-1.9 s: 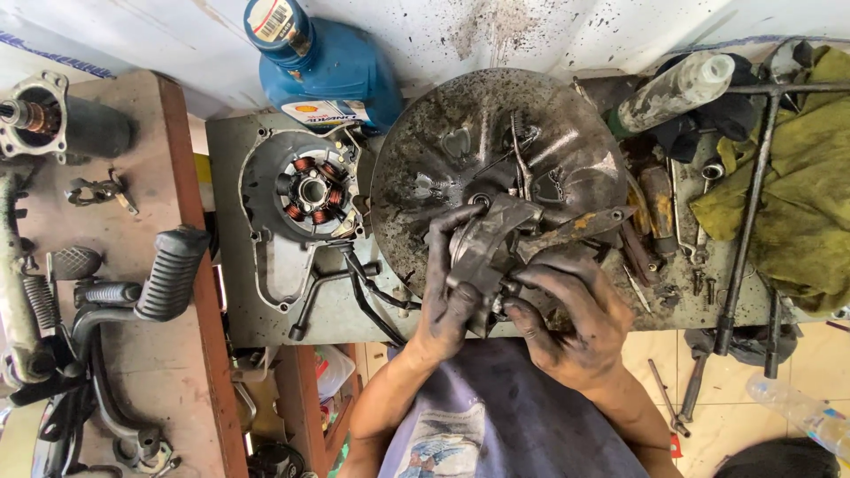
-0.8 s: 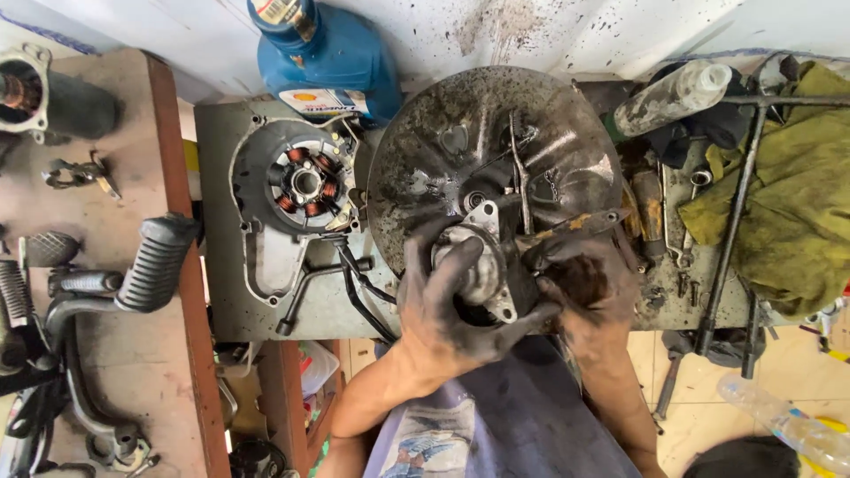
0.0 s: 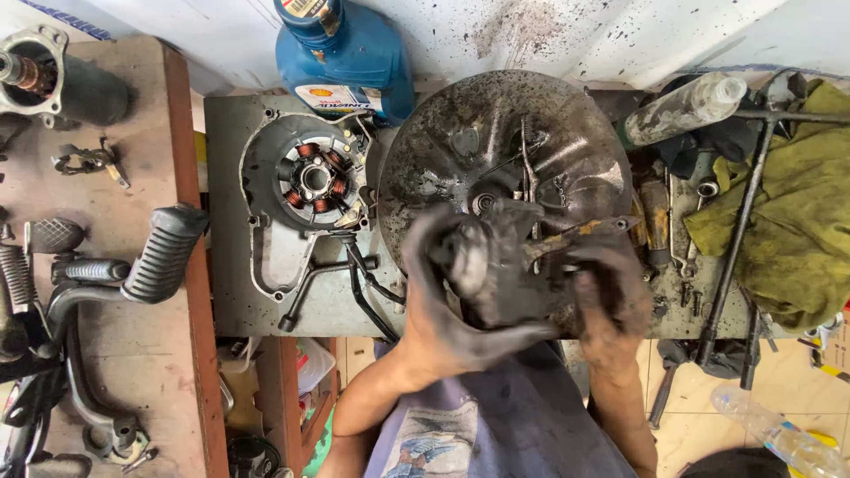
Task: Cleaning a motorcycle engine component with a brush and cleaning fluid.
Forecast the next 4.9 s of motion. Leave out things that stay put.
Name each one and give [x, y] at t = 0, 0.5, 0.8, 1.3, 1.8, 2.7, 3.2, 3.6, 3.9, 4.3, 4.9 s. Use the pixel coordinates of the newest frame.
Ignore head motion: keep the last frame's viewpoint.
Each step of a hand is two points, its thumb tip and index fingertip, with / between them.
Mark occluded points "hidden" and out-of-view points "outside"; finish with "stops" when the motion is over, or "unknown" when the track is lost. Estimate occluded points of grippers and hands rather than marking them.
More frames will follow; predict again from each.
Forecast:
grey metal starter gear housing: [494, 270] [378, 259] [419, 259] [468, 255] [477, 261] [474, 261] [467, 268] [470, 264] [481, 262] [475, 258] [527, 258]
small dark metal gear part: hidden [663, 315] [618, 311] [613, 301] [630, 296] [613, 306] [628, 335] hidden hidden hidden hidden
left hand: [543, 321]/[435, 221] [302, 264]/[348, 228] [343, 247]/[415, 197] [442, 268]/[452, 213] [461, 286]/[475, 206] [407, 231]/[456, 208] [407, 243]/[463, 215] [434, 290]/[480, 214] [417, 266]/[475, 224] [422, 281]/[460, 195] [465, 298]/[437, 194]
right hand: [573, 274]/[575, 256] [646, 291]/[652, 286] [604, 293]/[611, 283] [592, 292]/[610, 278] [614, 290]/[630, 274] [601, 296]/[611, 271] [609, 292]/[617, 283] [510, 321]/[530, 274] [469, 337]/[522, 269] [469, 336]/[527, 261] [541, 336]/[567, 257]

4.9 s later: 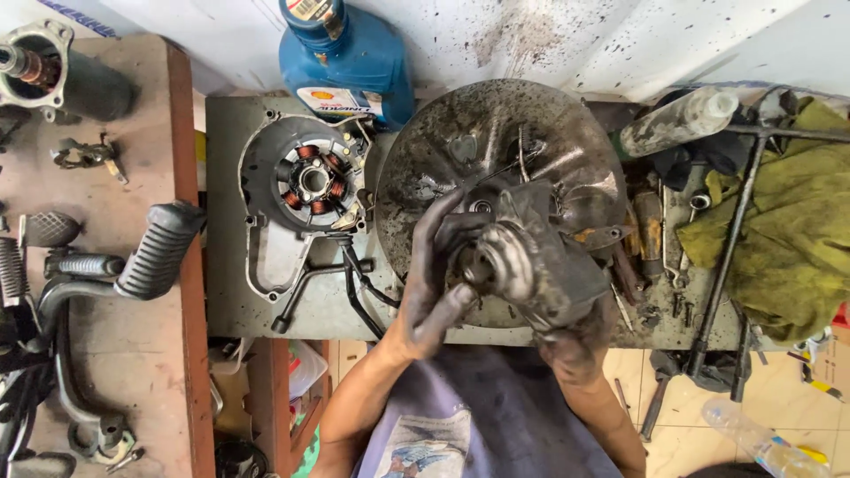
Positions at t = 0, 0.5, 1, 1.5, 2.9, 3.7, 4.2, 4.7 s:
grey metal starter gear housing: [534, 259] [529, 265] [549, 246] [547, 252] [522, 259] [518, 265] [482, 252] [492, 261]
left hand: [472, 296]/[447, 193] [483, 293]/[473, 223] [499, 283]/[484, 247] [496, 272]/[479, 254] [475, 286]/[490, 198] [496, 319]/[468, 212] [424, 270]/[434, 207] [427, 268]/[461, 202]
right hand: [545, 336]/[572, 260] [591, 300]/[566, 256] [568, 296]/[577, 253] [576, 318]/[592, 226] [512, 319]/[563, 275] [503, 325]/[532, 293] [539, 338]/[570, 332] [566, 333]/[580, 313]

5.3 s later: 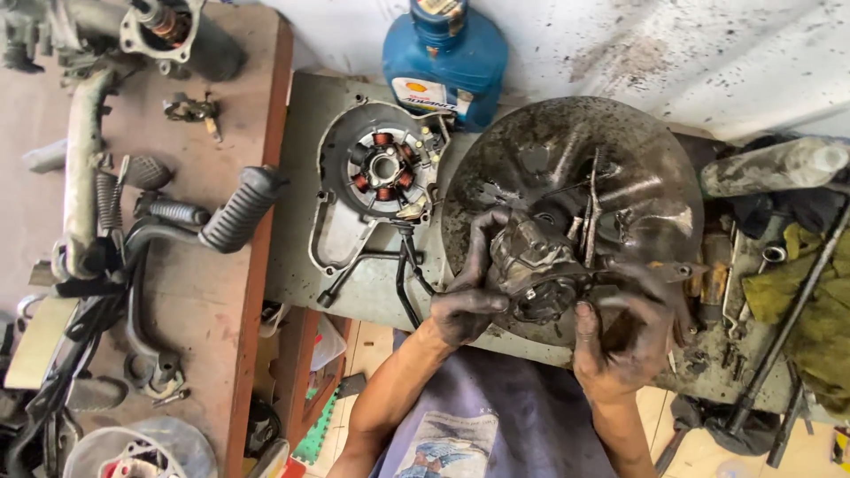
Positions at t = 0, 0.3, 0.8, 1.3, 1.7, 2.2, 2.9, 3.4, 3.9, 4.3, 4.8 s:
grey metal starter gear housing: [534, 270] [533, 271] [540, 276] [547, 294] [562, 293] [575, 359] [595, 354] [588, 349] [549, 330] [554, 344] [568, 343]
left hand: [489, 312]/[508, 214] [482, 303]/[508, 213] [475, 283]/[511, 203] [475, 325]/[535, 223] [495, 297]/[544, 242] [542, 342]/[565, 297] [521, 317]/[537, 283] [525, 311]/[549, 279] [500, 321]/[508, 265] [536, 324]/[526, 266] [510, 332]/[526, 273]
right hand: [579, 300]/[611, 293] [585, 293]/[609, 281] [604, 305]/[631, 299] [611, 355]/[628, 317] [538, 340]/[639, 288] [587, 390]/[651, 353] [601, 426]/[657, 302] [603, 425]/[652, 304] [594, 394]/[641, 292] [571, 411]/[610, 306] [582, 408]/[627, 309]

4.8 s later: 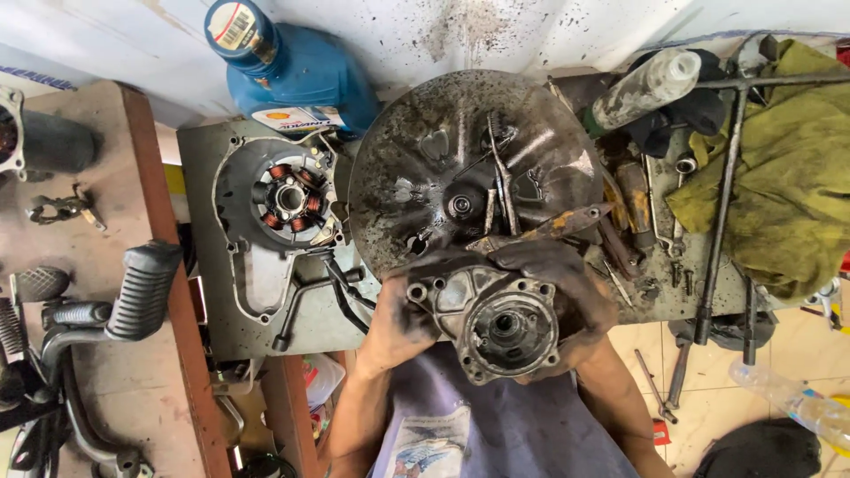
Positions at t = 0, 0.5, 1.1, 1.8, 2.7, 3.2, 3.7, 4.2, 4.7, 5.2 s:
grey metal starter gear housing: [494, 319] [506, 302] [457, 243] [456, 246] [468, 268] [467, 273] [472, 268] [469, 258] [476, 259] [486, 256]
left hand: [446, 322]/[444, 261] [450, 300]/[426, 271] [385, 220]/[456, 201] [403, 210]/[467, 200] [426, 243]/[476, 227] [419, 264]/[472, 233] [421, 238]/[479, 225] [444, 256]/[458, 205] [456, 256]/[449, 193] [462, 270]/[466, 222]
right hand: [516, 379]/[528, 271] [513, 362]/[542, 250] [425, 294]/[496, 221] [441, 309]/[494, 233] [464, 342]/[507, 272] [461, 339]/[505, 265] [458, 344]/[512, 256] [455, 334]/[524, 208] [464, 326]/[524, 229] [496, 302]/[508, 204]

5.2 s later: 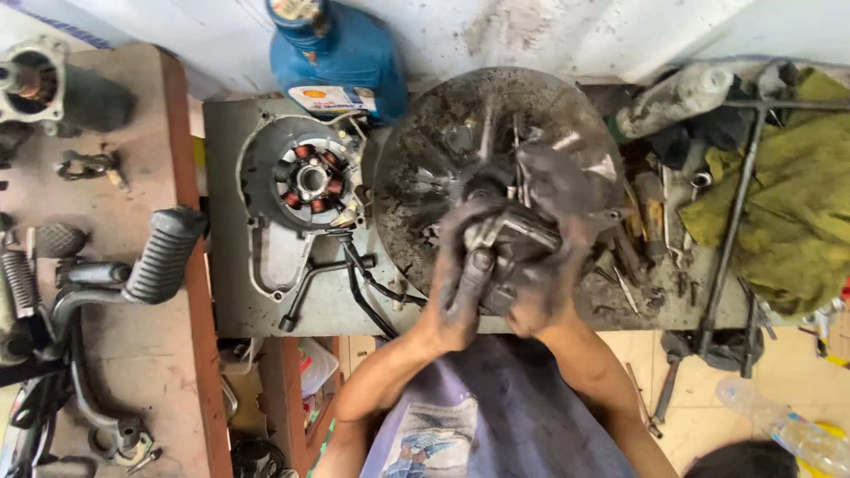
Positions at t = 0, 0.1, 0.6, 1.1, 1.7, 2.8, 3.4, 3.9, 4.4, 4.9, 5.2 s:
grey metal starter gear housing: [511, 250] [506, 244] [470, 242] [465, 231] [461, 217] [460, 208] [461, 215] [467, 208] [489, 220] [493, 225] [495, 225]
grimy clear plastic bottle: [671, 101] [671, 101] [671, 101] [671, 101] [671, 101] [677, 157] [648, 240] [608, 254] [618, 217] [632, 208] [626, 205]
left hand: [483, 263]/[490, 217] [481, 254]/[478, 208] [431, 253]/[478, 220] [443, 270]/[449, 160] [470, 250]/[447, 167] [478, 242]/[442, 171] [485, 255]/[435, 176] [473, 248]/[430, 172] [481, 232]/[470, 174] [468, 208]/[474, 173] [476, 214]/[473, 175]
right hand: [524, 293]/[542, 198] [528, 264]/[540, 185] [582, 290]/[596, 231] [502, 295]/[529, 248] [644, 258]/[660, 248] [638, 173]/[692, 127] [625, 282]/[717, 215] [583, 283]/[612, 219] [591, 250]/[594, 190] [591, 233]/[553, 206] [578, 232]/[533, 205]

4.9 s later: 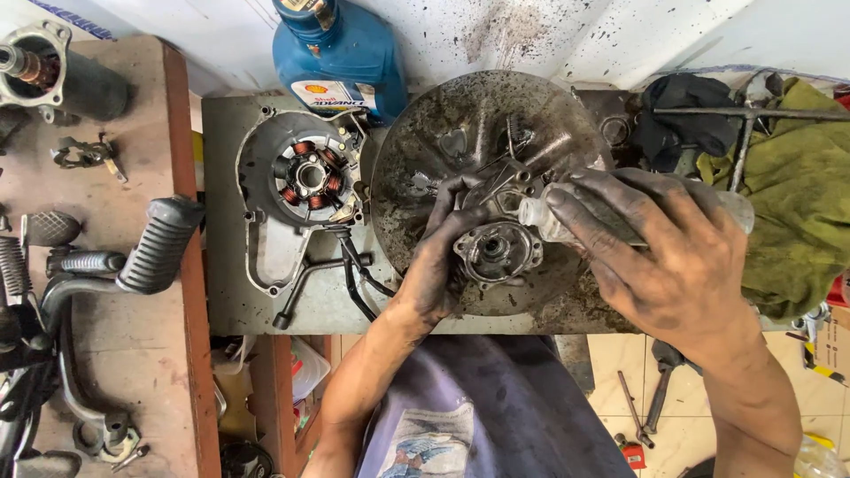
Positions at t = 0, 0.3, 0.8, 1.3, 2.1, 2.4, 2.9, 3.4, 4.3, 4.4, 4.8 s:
grey metal starter gear housing: [499, 228] [500, 228] [503, 230] [498, 230] [504, 230] [508, 227] [502, 231] [493, 208] [494, 219] [480, 205] [491, 191]
grimy clear plastic bottle: [637, 215] [633, 212] [633, 209] [635, 210] [643, 214] [639, 214] [648, 212] [644, 223] [675, 213] [747, 205] [696, 110]
left hand: [476, 211]/[481, 177] [482, 218]/[480, 179] [491, 212]/[483, 177] [471, 202]/[470, 177] [512, 240]/[485, 184] [482, 205]/[494, 183] [506, 225]/[504, 191] [493, 216]/[466, 175] [467, 205]/[469, 168] [484, 225]/[456, 158] [499, 251]/[466, 155]
right hand: [596, 239]/[561, 211] [583, 237]/[542, 210] [574, 235]/[538, 211] [586, 236]/[553, 202] [587, 241]/[561, 214] [582, 240]/[551, 217] [594, 249]/[574, 229] [586, 247]/[570, 230] [644, 234]/[702, 203] [707, 232]/[797, 186] [664, 127]/[751, 87]

